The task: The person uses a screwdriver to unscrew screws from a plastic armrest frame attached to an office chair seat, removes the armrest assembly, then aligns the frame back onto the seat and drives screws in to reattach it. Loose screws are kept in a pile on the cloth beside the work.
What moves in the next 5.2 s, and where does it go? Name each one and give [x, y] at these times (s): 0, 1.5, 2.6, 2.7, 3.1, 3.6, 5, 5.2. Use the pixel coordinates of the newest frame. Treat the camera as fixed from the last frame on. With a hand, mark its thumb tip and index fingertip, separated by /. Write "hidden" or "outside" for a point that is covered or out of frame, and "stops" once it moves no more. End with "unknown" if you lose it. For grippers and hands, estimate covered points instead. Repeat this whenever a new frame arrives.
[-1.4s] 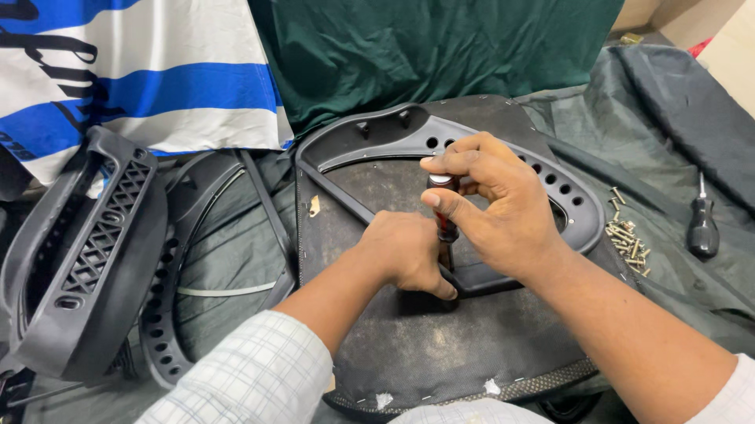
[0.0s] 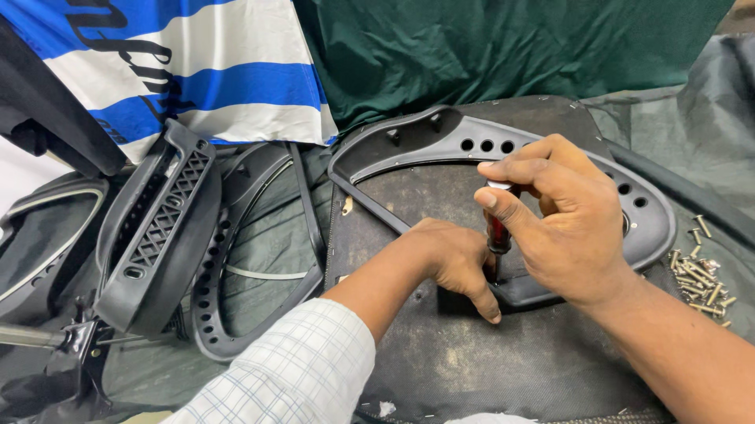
red and black screwdriver: [498, 230] [495, 219] [495, 222] [492, 224] [494, 223] [488, 217] [480, 215] [481, 203]
black plastic armrest frame with holes: [490, 141] [497, 135] [508, 136] [506, 136] [509, 135] [510, 131] stops
left hand: [492, 326]/[478, 288] [491, 319]/[476, 280] [492, 318]/[473, 280] [493, 318]/[479, 271] stops
right hand: [481, 197]/[488, 168] [462, 213]/[486, 188] [490, 191]/[483, 176] [482, 198]/[483, 181] [485, 193]/[485, 175] [469, 201]/[474, 176] [463, 189]/[457, 171] [458, 191]/[464, 171]

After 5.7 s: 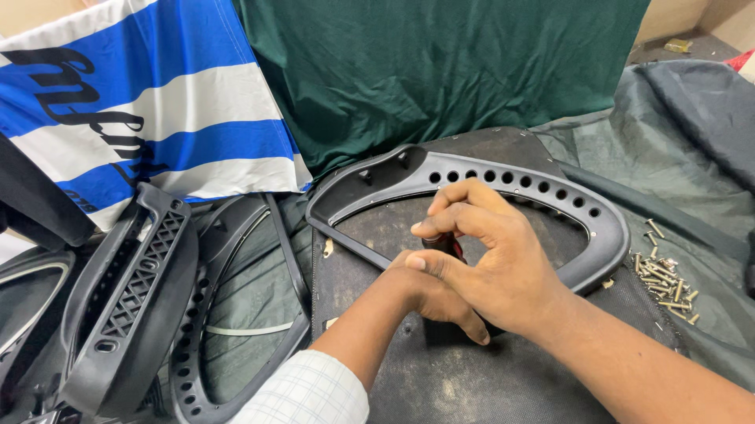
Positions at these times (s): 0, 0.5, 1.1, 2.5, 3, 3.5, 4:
red and black screwdriver: [446, 247] [448, 244] [482, 231] [476, 239] [475, 247] [471, 242] [480, 249]
left hand: [480, 348]/[465, 313] [481, 351]/[466, 308] [504, 338]/[491, 329] [500, 341]/[486, 333] [500, 343]/[486, 335] [495, 344]/[482, 339] [500, 344]/[490, 340]
right hand: [418, 264]/[423, 234] [425, 256]/[428, 224] [463, 215]/[459, 192] [463, 238]/[459, 213] [456, 236]/[457, 221] [452, 240]/[460, 214] [472, 218]/[467, 205]

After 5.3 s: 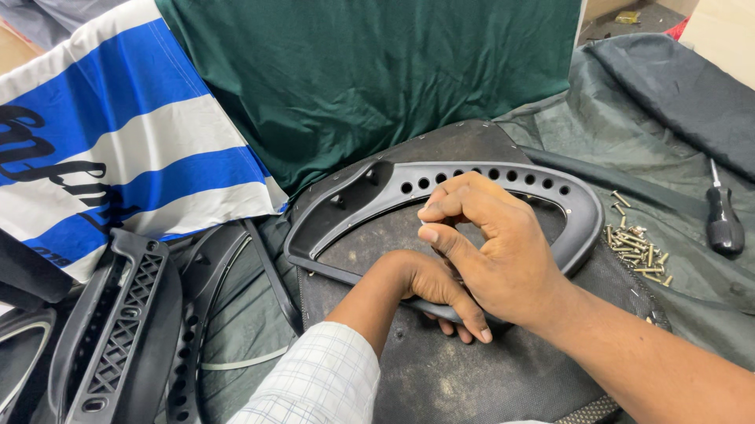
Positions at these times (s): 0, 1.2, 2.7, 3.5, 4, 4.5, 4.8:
right hand: [426, 234]/[429, 217] [417, 242]/[423, 224] [437, 218]/[426, 209] [436, 229]/[434, 211] [431, 237]/[434, 214] [420, 250]/[433, 226] [435, 231]/[429, 224]

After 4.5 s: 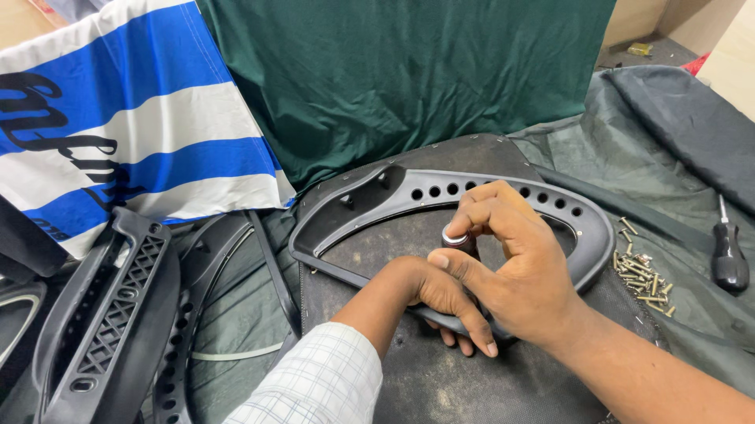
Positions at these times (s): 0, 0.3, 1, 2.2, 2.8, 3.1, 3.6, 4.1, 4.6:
red and black screwdriver: [462, 251] [459, 266] [465, 258] [451, 248] [449, 259] [460, 248] [451, 253] [452, 252] [460, 262]
right hand: [438, 258]/[454, 235] [455, 240]/[449, 232] [437, 244]/[453, 235] [435, 241]/[443, 222] [440, 241]/[439, 223] [437, 250]/[454, 226] [433, 262]/[444, 235] [437, 251]/[443, 225] [460, 228]/[445, 221]

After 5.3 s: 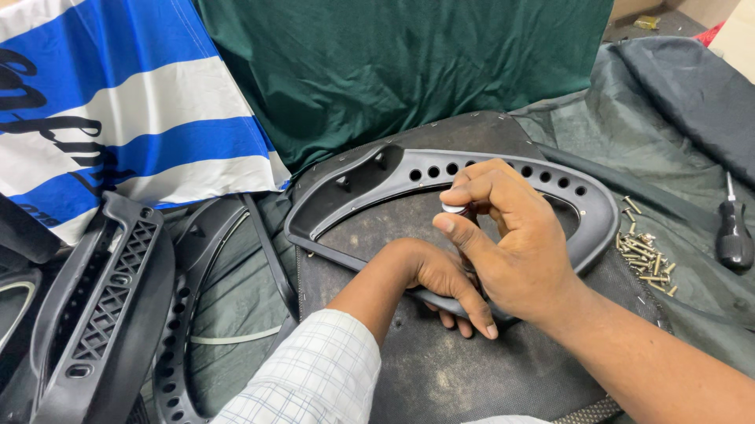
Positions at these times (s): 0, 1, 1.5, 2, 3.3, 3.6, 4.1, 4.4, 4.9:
right hand: [440, 221]/[449, 202] [436, 226]/[449, 203] [446, 227]/[449, 203] [456, 207]/[439, 201] [449, 213]/[443, 196] [455, 212]/[441, 194] [461, 205]/[449, 194] [470, 199]/[454, 191] [465, 204]/[450, 192]

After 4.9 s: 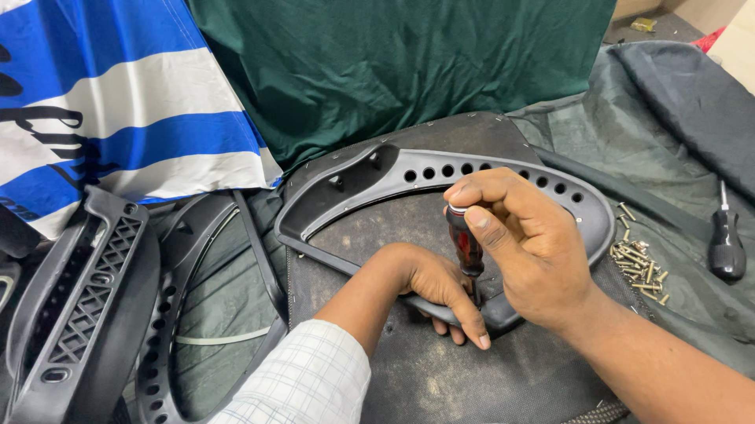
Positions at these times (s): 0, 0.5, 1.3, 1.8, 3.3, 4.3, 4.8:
red and black screwdriver: [467, 245] [467, 242] [457, 240] [440, 235] [450, 220] [442, 221] [443, 223]
black plastic armrest frame with holes: [447, 167] [440, 166] [431, 169] [433, 169] [436, 165] stops
left hand: [484, 345]/[469, 340] [486, 352]/[467, 348] [488, 368]/[462, 364] [491, 367]/[462, 359] [466, 346]/[465, 349] stops
right hand: [475, 216]/[459, 202] [472, 230]/[466, 201] [461, 233]/[458, 201] [440, 235]/[436, 200] [449, 191]/[443, 171] [447, 184]/[431, 177] [446, 187]/[431, 180]

